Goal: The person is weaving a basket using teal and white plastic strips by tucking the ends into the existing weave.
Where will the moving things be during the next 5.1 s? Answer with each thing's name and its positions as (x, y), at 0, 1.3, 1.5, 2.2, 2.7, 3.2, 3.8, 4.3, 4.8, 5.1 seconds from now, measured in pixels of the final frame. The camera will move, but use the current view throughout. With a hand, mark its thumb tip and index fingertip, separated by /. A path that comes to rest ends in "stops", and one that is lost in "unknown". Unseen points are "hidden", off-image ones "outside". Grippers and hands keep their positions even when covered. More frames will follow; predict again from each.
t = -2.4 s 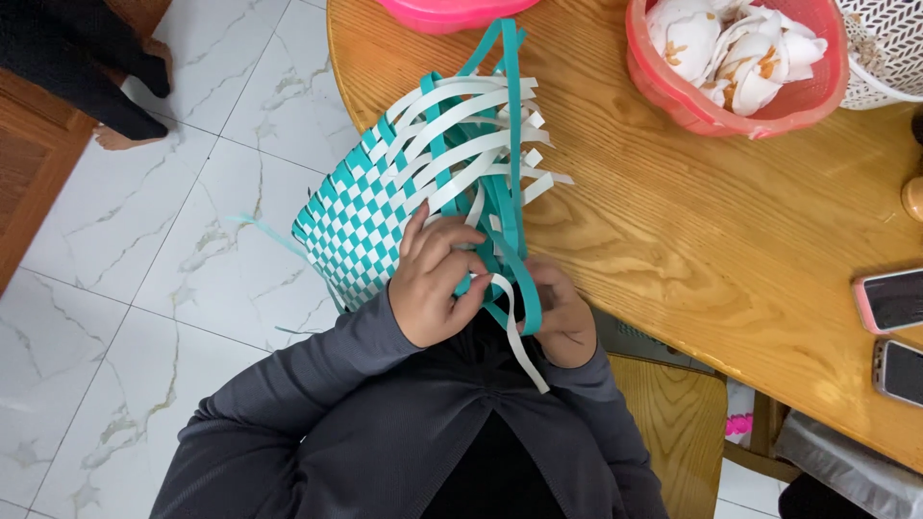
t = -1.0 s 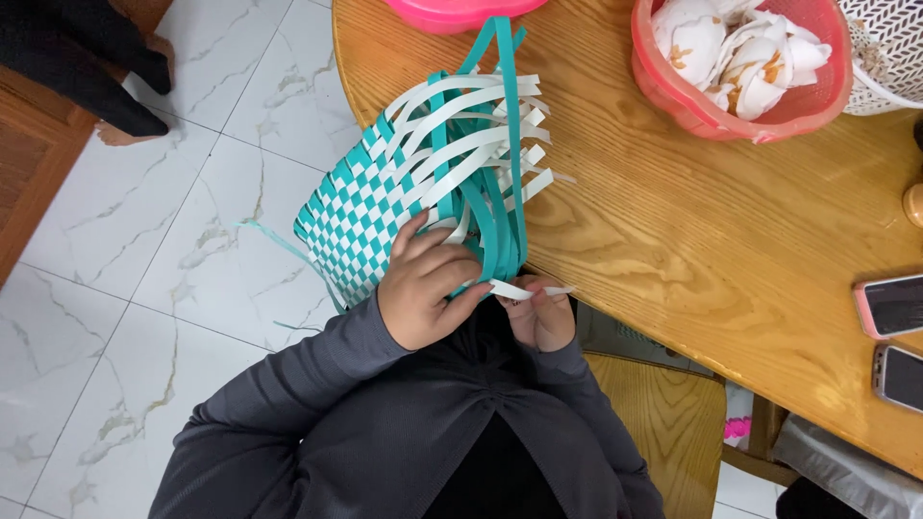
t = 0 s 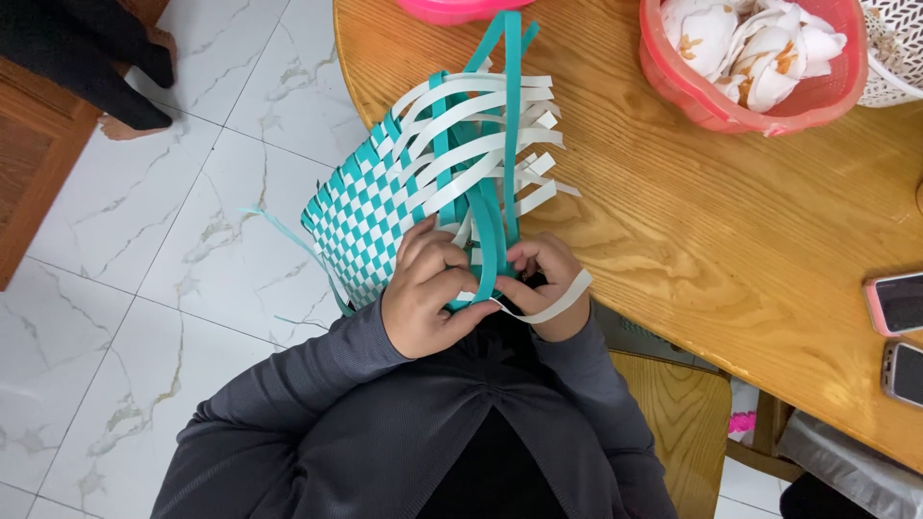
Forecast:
left hand: (500, 302)/(471, 292) (486, 276)/(456, 278) (483, 272)/(455, 276) (489, 280)/(465, 282) (477, 279)/(463, 268) (488, 298)/(473, 279) (476, 278)/(464, 248) (472, 300)/(466, 275) (471, 304)/(453, 262) (469, 306)/(436, 259)
right hand: (489, 273)/(508, 257) (509, 314)/(505, 316) (514, 325)/(509, 331) (526, 271)/(540, 263) (539, 285)/(532, 269) (521, 283)/(525, 282) (515, 282)/(522, 284) (514, 281)/(521, 289) (516, 286)/(523, 292) (524, 278)/(531, 287)

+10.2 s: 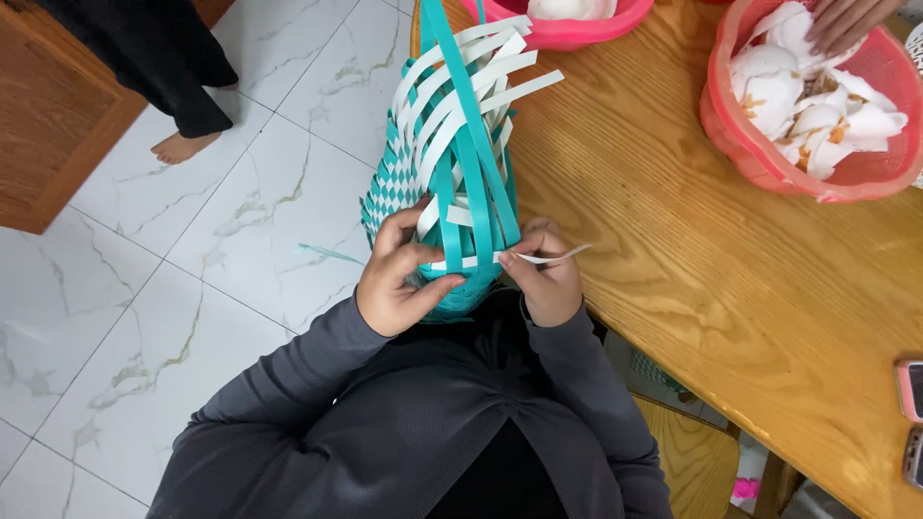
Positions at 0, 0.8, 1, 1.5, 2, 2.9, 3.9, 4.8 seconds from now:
teal and white woven basket: (444, 176) (429, 164) (429, 163) (431, 170) (422, 176) (422, 169) (418, 166) (432, 185)
left hand: (460, 275)/(441, 257) (496, 275)/(508, 260) (491, 263)/(502, 250) (501, 271)/(481, 270) (497, 256)/(474, 263) (509, 294)/(491, 283) (502, 298)/(520, 251) (439, 289)/(430, 270)
right hand: (500, 253)/(516, 260) (511, 259)/(522, 257) (501, 259)/(527, 218) (506, 282)/(515, 255) (497, 293)/(508, 309) (522, 258)/(512, 226) (507, 275)/(507, 262) (507, 281)/(513, 283)

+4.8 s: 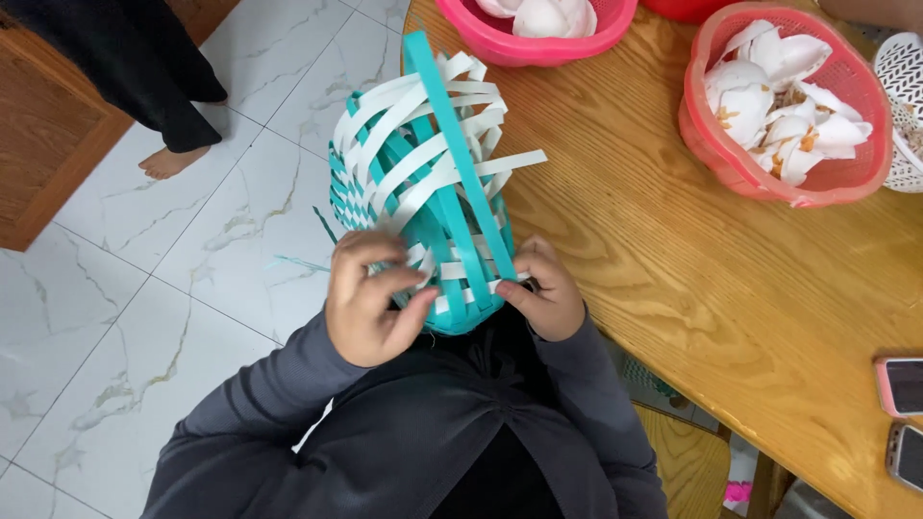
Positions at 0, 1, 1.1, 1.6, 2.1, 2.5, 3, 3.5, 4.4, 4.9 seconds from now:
teal and white woven basket: (424, 190) (438, 201) (437, 203) (436, 202) (436, 196) (431, 198) (429, 201) (509, 196) (544, 240) (536, 237)
left hand: (433, 290)/(425, 272) (454, 326)/(447, 300) (455, 329)/(446, 300) (460, 320)/(451, 310) (467, 321)/(459, 296) (466, 316)/(457, 296) (464, 313)/(448, 312) (551, 337)/(545, 302) (630, 241)/(640, 224) (505, 50)/(497, 55)
right hand: (499, 283)/(505, 285) (510, 305)/(535, 316) (509, 305)/(534, 316) (510, 302)/(533, 315) (510, 289)/(542, 308) (514, 295)/(537, 308) (491, 312)/(518, 307) (584, 317)/(587, 293) (662, 246)/(648, 233) (686, 227)/(649, 215)

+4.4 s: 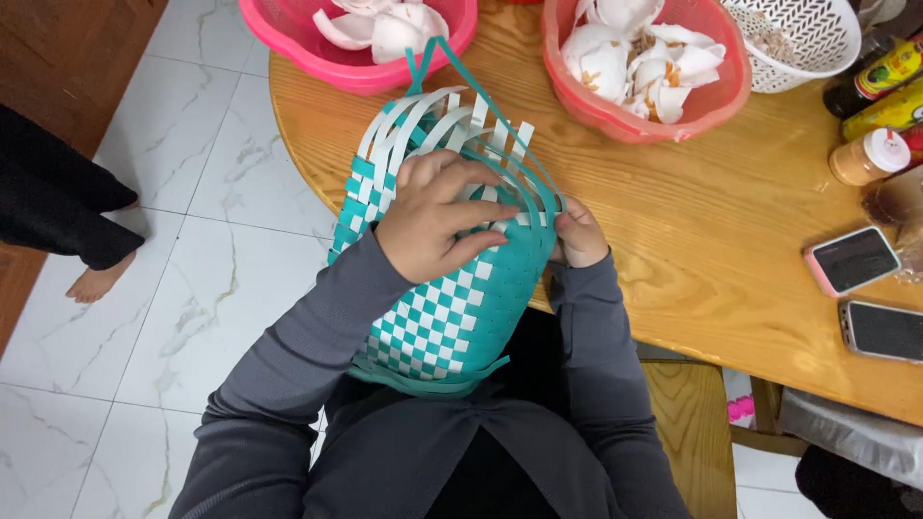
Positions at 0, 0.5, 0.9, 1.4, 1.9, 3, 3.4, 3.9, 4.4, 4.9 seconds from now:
teal and white woven basket: (444, 252) (436, 252) (442, 254) (444, 249) (448, 255) (438, 258) (437, 259) (440, 260) (449, 249) (424, 265)
left hand: (509, 233)/(513, 214) (348, 88)/(346, 95) (399, 90)/(403, 101) (352, 115)/(357, 140) (365, 126)/(356, 143) (353, 150)/(361, 161) (363, 171)/(375, 185) (365, 177)/(380, 189) (344, 185)/(321, 151) (487, 368)/(482, 291)
right hand: (560, 221)/(545, 212) (565, 200)/(530, 199) (569, 206)/(537, 204) (576, 204)/(547, 204) (572, 210)/(548, 210) (565, 214)/(550, 217) (566, 214)/(549, 210) (560, 215)/(546, 212) (575, 246)/(557, 230) (557, 286)/(535, 269)

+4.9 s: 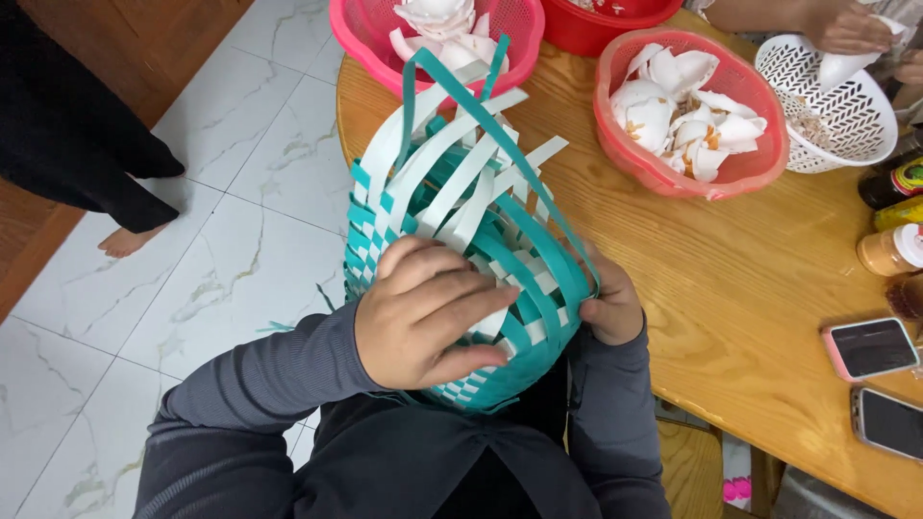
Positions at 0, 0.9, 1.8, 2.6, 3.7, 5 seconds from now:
left hand: (510, 364)/(517, 293) (508, 379)/(510, 331) (503, 368)/(507, 318) (507, 335)/(491, 308) (489, 309)/(475, 301) (487, 270)/(484, 276)
right hand: (583, 306)/(565, 287) (587, 317)/(573, 319) (586, 332)/(576, 324) (558, 338)/(562, 339) (547, 331)/(548, 329) (546, 283)/(547, 297)

